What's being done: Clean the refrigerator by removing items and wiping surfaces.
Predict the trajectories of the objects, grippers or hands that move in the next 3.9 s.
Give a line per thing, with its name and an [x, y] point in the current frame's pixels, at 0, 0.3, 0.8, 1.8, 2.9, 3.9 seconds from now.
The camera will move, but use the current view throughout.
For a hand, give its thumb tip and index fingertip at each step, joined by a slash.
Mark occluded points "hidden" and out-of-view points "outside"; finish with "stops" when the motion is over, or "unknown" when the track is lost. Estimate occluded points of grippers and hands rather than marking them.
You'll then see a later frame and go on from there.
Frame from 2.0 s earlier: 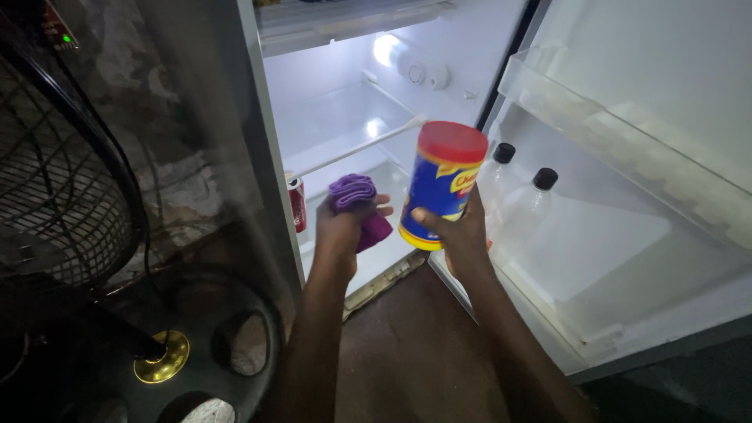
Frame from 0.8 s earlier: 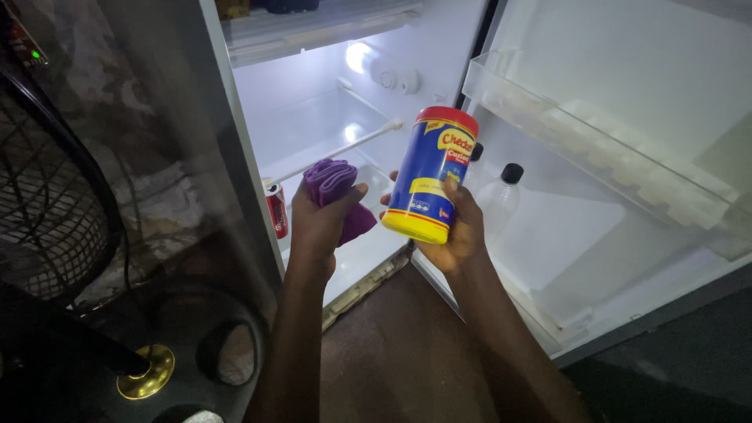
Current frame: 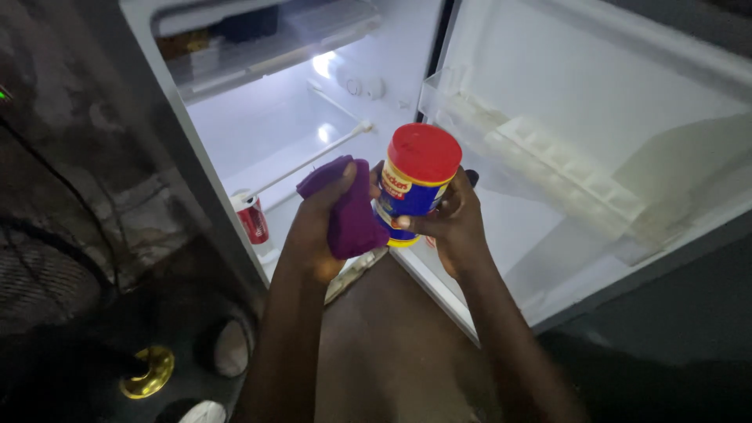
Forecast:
blue custard tub with red lid: [415, 184] [423, 218] [405, 241] outside outside hidden
purple cloth: [347, 208] [354, 236] [273, 264] hidden hidden hidden
left hand: [347, 171]/[363, 175] [347, 192]/[360, 197] [268, 151]/[302, 163] unknown
right hand: [397, 225]/[425, 158] [410, 256]/[437, 178] [404, 306]/[442, 148] unknown

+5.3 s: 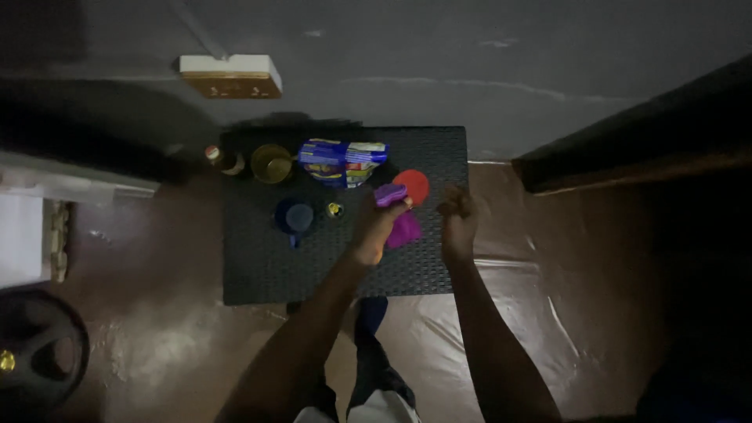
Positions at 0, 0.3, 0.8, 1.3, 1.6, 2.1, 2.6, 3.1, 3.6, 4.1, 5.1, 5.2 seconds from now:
purple cloth: [397, 216] [375, 206] [233, 276] outside outside outside outside outside outside outside outside outside
left hand: [409, 202]/[408, 199] [362, 193]/[365, 181] [234, 294]/[218, 251] outside outside outside outside outside outside outside outside outside
right hand: [448, 199]/[448, 186] [373, 229]/[377, 204] [226, 281]/[212, 249] outside outside outside outside outside outside outside outside outside

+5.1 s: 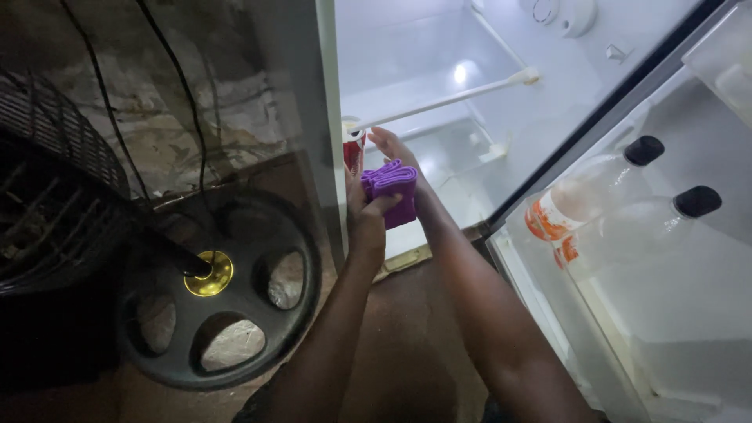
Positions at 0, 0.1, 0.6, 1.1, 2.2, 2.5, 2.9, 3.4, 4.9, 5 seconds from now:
purple cloth: [391, 193] [391, 190] [395, 188] [399, 193] [426, 213] [436, 221] [437, 224] [454, 232] [459, 237] [462, 237]
red Coca-Cola can: [351, 148] [351, 148] [355, 145] [354, 152] [520, 169] [532, 172] [541, 175] [504, 181] [503, 191] [506, 191]
clear plastic bottle with black cap: [632, 231] [632, 231] [632, 231] [632, 231] [632, 231] [632, 231] [632, 231] [632, 231] [642, 236] [653, 234]
left hand: [399, 199]/[373, 161] [397, 199]/[382, 168] [400, 191]/[392, 180] [405, 195]/[397, 180] [419, 177]/[428, 180] [461, 190]/[445, 198] [462, 193]/[449, 200] [499, 222]/[475, 171] [504, 221]/[490, 183] [504, 223]/[491, 181]
right hand: [384, 137]/[376, 125] [375, 134]/[368, 124] [379, 138]/[369, 127] [355, 179]/[351, 145] [528, 185]/[527, 170] [540, 188]/[532, 171] [552, 190]/[539, 173] [508, 204]/[499, 175] [601, 251]/[683, 243] [605, 258]/[691, 245]

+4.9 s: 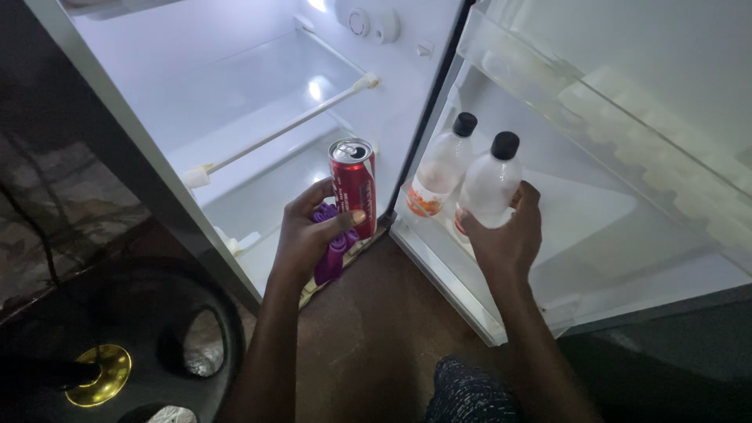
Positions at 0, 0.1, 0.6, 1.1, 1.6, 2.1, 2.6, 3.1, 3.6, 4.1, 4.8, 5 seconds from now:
purple cloth: [333, 242] [333, 241] [325, 245] [341, 297] outside hidden hidden hidden outside outside outside outside
red Coca-Cola can: [354, 188] [355, 187] [343, 183] [357, 205] [506, 361] hidden hidden hidden outside outside outside outside
clear plastic bottle with black cap: [488, 188] [491, 184] [451, 162] [468, 173] outside hidden hidden hidden hidden hidden hidden outside
left hand: [364, 214]/[348, 183] [363, 216]/[347, 181] [356, 220]/[335, 179] [389, 243]/[346, 177] unknown
right hand: [461, 212]/[514, 184] [463, 217]/[517, 184] [430, 210]/[472, 151] [470, 221]/[505, 128] unknown

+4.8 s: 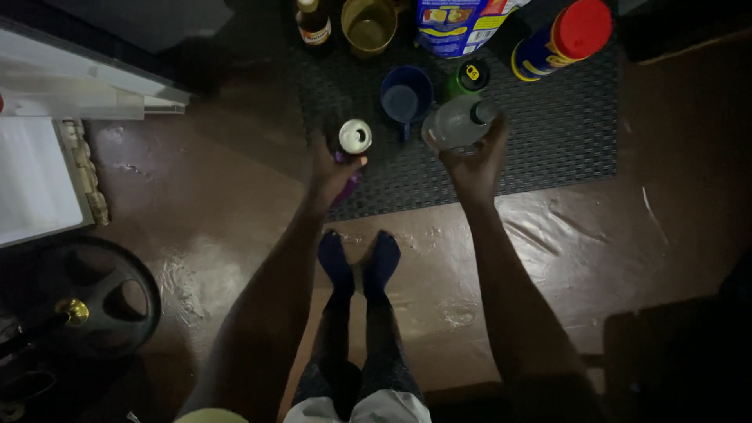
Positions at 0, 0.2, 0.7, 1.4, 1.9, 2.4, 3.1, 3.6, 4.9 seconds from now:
purple cloth: [347, 180] [344, 202] [377, 191] [375, 179] [361, 167] [361, 167] [361, 167] [361, 167] hidden
red Coca-Cola can: [354, 140] [355, 120] [355, 120] [355, 120] [355, 120] [355, 120] [355, 120] [355, 120] hidden
left hand: [367, 158]/[331, 120] [358, 172]/[318, 148] [351, 178]/[353, 173] [355, 192]/[329, 181] [312, 207]/[307, 189] [199, 250]/[182, 220] outside outside outside
right hand: [437, 148]/[488, 113] [449, 184]/[477, 163] [382, 201]/[390, 184] [385, 191]/[396, 170] [398, 184]/[405, 177] [257, 192]/[257, 177] outside outside outside

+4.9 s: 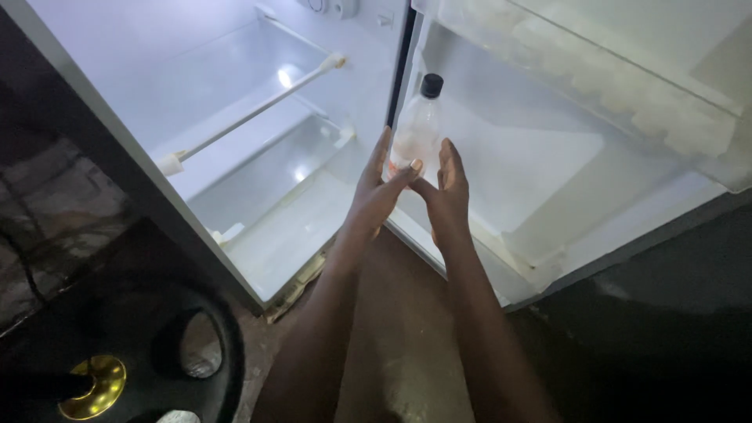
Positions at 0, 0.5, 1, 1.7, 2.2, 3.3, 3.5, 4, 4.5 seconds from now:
clear plastic bottle with black cap and orange label: [415, 132] [420, 131] [421, 124] [392, 114] [392, 142] [402, 168] [401, 182] [442, 219] [563, 260]
left hand: [416, 166]/[390, 133] [417, 163]/[387, 140] [419, 161]/[390, 133] [417, 152]/[376, 101] [399, 156]/[378, 102] [409, 182]/[395, 116] [429, 186]/[402, 118] [452, 213]/[458, 144] [573, 286]/[602, 185]
right hand: [406, 176]/[446, 139] [403, 179]/[444, 143] [419, 178]/[450, 131] [413, 178]/[439, 117] [392, 205]/[419, 135] [394, 244]/[403, 172] [393, 252]/[400, 188] [432, 299]/[433, 231] [527, 335]/[531, 272]

